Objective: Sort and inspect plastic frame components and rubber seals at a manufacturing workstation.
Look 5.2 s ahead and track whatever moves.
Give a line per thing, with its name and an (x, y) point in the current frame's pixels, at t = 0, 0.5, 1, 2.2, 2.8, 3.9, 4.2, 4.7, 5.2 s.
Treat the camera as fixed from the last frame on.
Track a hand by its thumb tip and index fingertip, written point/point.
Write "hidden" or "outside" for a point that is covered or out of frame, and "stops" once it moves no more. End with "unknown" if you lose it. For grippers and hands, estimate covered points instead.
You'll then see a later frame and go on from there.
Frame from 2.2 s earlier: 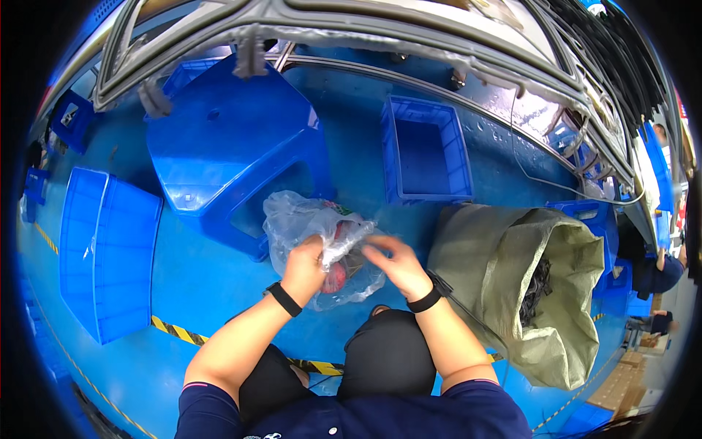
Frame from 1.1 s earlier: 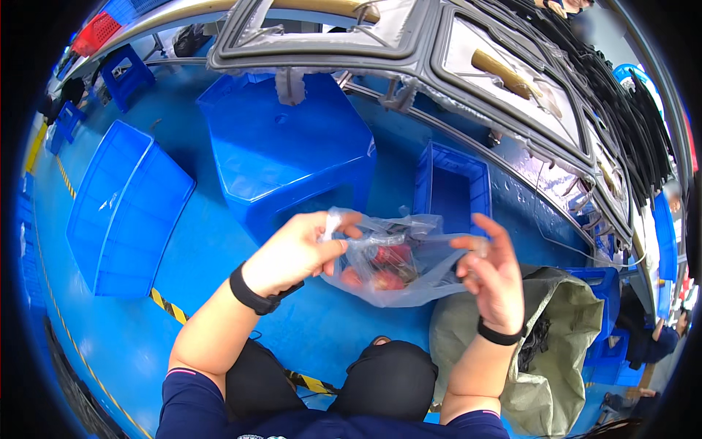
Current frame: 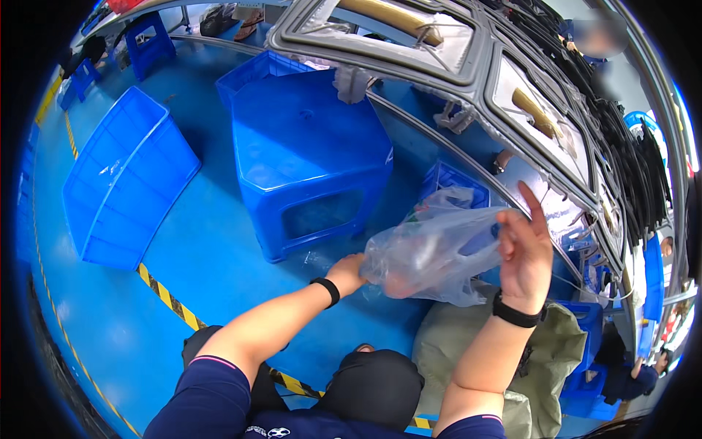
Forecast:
clear plastic bag with red fruit: (430, 252) (472, 229) (473, 220) (453, 263) (483, 288) hidden hidden hidden hidden
left hand: (369, 276)/(364, 248) (338, 268)/(338, 251) (341, 313)/(347, 306) (330, 304)/(335, 289) (335, 308)/(338, 293) (324, 263)/(328, 240) (307, 281)/(316, 245) (216, 316)/(235, 322) (132, 357)/(143, 351)
right hand: (514, 215)/(522, 189) (567, 195)/(566, 188) (536, 200)/(542, 196) (476, 282)/(479, 283) (451, 255)/(448, 252) (425, 244)/(398, 234) (290, 287)/(276, 272) (256, 400)/(256, 383) (315, 437)/(299, 420)

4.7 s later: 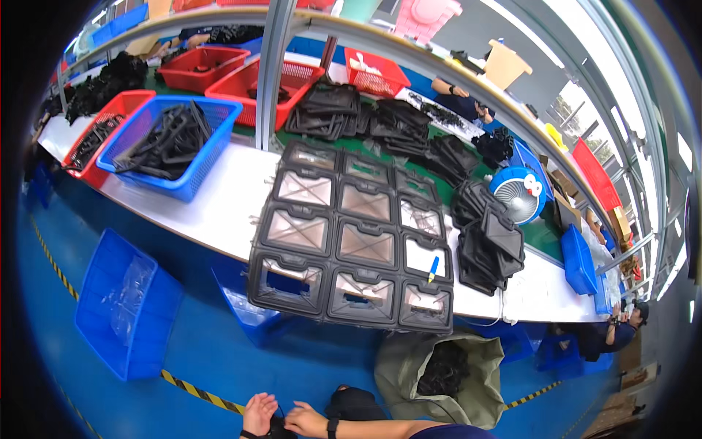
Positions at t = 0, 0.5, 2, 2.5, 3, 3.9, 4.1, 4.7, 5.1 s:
blue trimming knife: (433, 268) (433, 268) (433, 268) (433, 268) (433, 268) (461, 302) (484, 306) (461, 320) (470, 314)
black-framed mesh panel: (424, 307) (424, 307) (424, 307) (424, 307) (424, 307) (424, 307) (424, 307) (407, 311) (417, 308)
left hand: (250, 394)/(261, 393) (236, 420)/(241, 415) outside unknown
right hand: (287, 427)/(283, 419) (313, 421)/(306, 417) (441, 367)/(441, 371) unknown

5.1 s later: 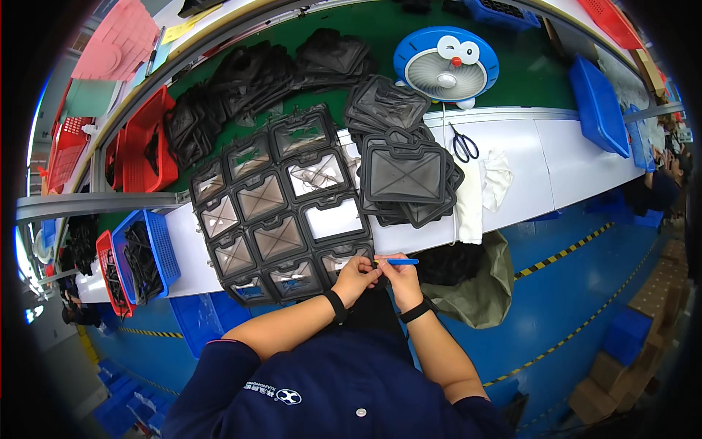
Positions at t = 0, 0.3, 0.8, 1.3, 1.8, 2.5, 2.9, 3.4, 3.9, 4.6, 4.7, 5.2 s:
blue trimming knife: (399, 261) (402, 262) (404, 262) (395, 252) (399, 247) (396, 237) (377, 226) (351, 235) (354, 229) (361, 236) stops
black-framed mesh panel: (347, 264) (347, 264) (350, 264) (335, 264) (165, 284) (337, 229) (328, 234) (305, 237) (293, 241) (310, 231) (322, 229) (280, 265)
left hand: (380, 270)/(372, 263) (377, 267)/(371, 265) (382, 269)/(376, 270) (327, 270)/(330, 268) (158, 304)/(156, 266) (357, 225)/(352, 227) (353, 235)/(348, 235) (323, 245)/(319, 245) (310, 240)/(307, 237) (329, 235)/(327, 232) (335, 236)/(333, 233) (256, 245)/(261, 242)
right hand: (382, 261)/(382, 258) (384, 261)/(384, 259) (384, 260)/(386, 260) (387, 252)/(392, 253) (387, 249)/(394, 250) (376, 237)/(376, 234) (357, 226)/(357, 225) (339, 234)/(346, 235) (334, 230)/(333, 230) (340, 235)/(342, 235) (346, 237)/(348, 237) (360, 230)/(362, 226)

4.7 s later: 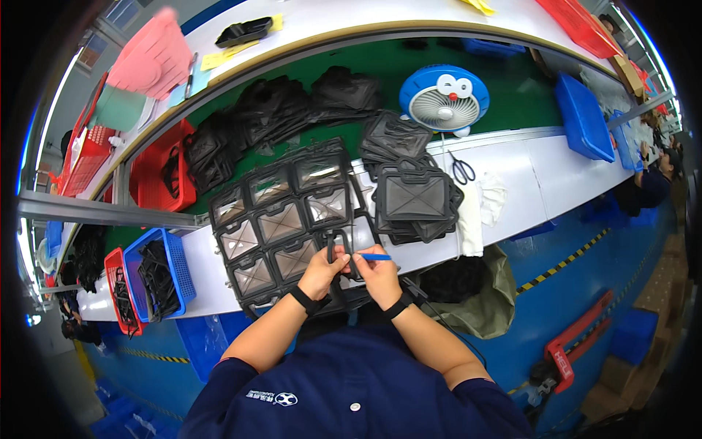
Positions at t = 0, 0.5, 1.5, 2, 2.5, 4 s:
blue trimming knife: (373, 257) (372, 255) (372, 250) (358, 220) (363, 228) (345, 205)
black molded grid sheet of frames: (287, 237) (287, 230) (277, 238) (272, 239) (286, 237) (273, 232)
black-framed mesh panel: (333, 250) (296, 282) (324, 225) (314, 226) (225, 221) (301, 195)
left hand: (345, 257)/(342, 255) (275, 266)/(280, 263) (340, 221)/(339, 221) (333, 227)/(333, 227) (212, 225)/(219, 217) (321, 211)/(319, 210)
right hand: (355, 257)/(356, 257) (365, 252)/(367, 248) (352, 245)/(356, 243) (339, 218)/(341, 218) (352, 228)/(357, 227) (325, 202)/(327, 203)

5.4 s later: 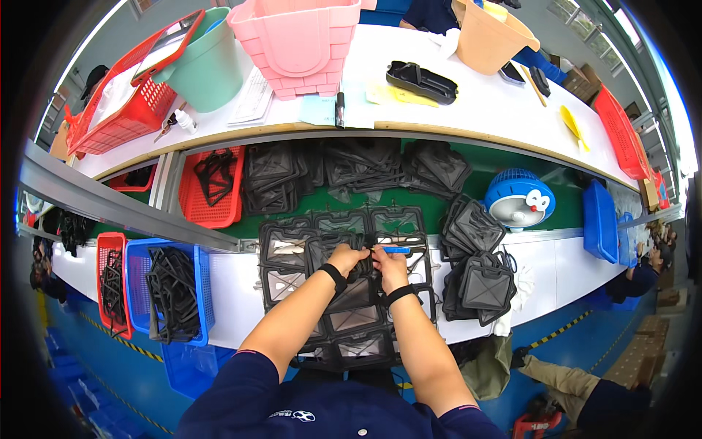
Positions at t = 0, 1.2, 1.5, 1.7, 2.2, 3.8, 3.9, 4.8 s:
blue trimming knife: (395, 250) (403, 239) (349, 234) (345, 234) (346, 235) (429, 357) (436, 362) (444, 339)
black-framed mesh panel: (340, 250) (218, 269) (288, 243) (289, 241) (289, 239) (371, 248) (383, 233) hidden
left hand: (368, 251)/(367, 250) (216, 274)/(221, 265) (310, 247)/(302, 242) (317, 242)/(310, 238) (323, 243)/(320, 235) (385, 261)/(379, 236) (401, 251)/(394, 226) (398, 244)/(388, 245)
right hand: (377, 246)/(378, 246) (396, 238)/(400, 237) (334, 235)/(336, 236) (328, 232)/(328, 233) (329, 233)/(329, 233) (413, 365)/(412, 361) (421, 371)/(420, 367) (431, 346)/(430, 344)

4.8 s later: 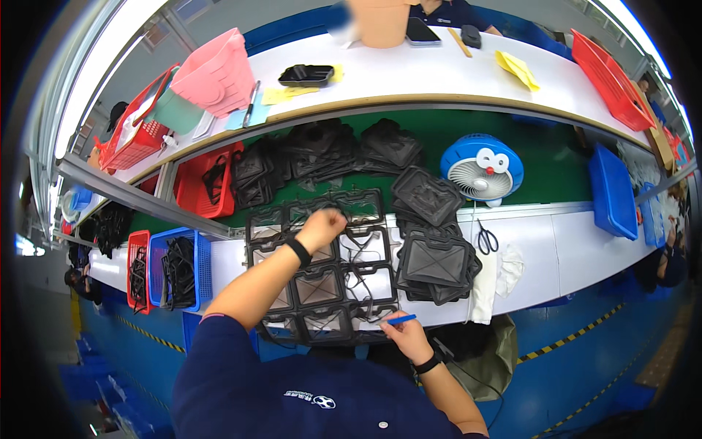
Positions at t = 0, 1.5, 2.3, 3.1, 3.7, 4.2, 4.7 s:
blue trimming knife: (399, 319) (365, 238) (311, 256) (306, 251) (341, 238) (365, 278) (361, 279)
black-framed mesh panel: hidden (241, 261) (275, 259) (274, 262) (166, 300) (311, 287) (313, 290)
left hand: (346, 222)/(340, 225) (219, 261)/(216, 254) (295, 262)/(289, 258) (294, 262)/(289, 261) (163, 307)/(155, 297) (331, 289)/(332, 284) (343, 288)/(341, 287)
right hand: (382, 325)/(383, 323) (358, 240)/(361, 240) (298, 258)/(300, 256) (293, 253)/(296, 253) (326, 239)/(331, 239) (348, 282)/(352, 282) (345, 281)/(348, 281)

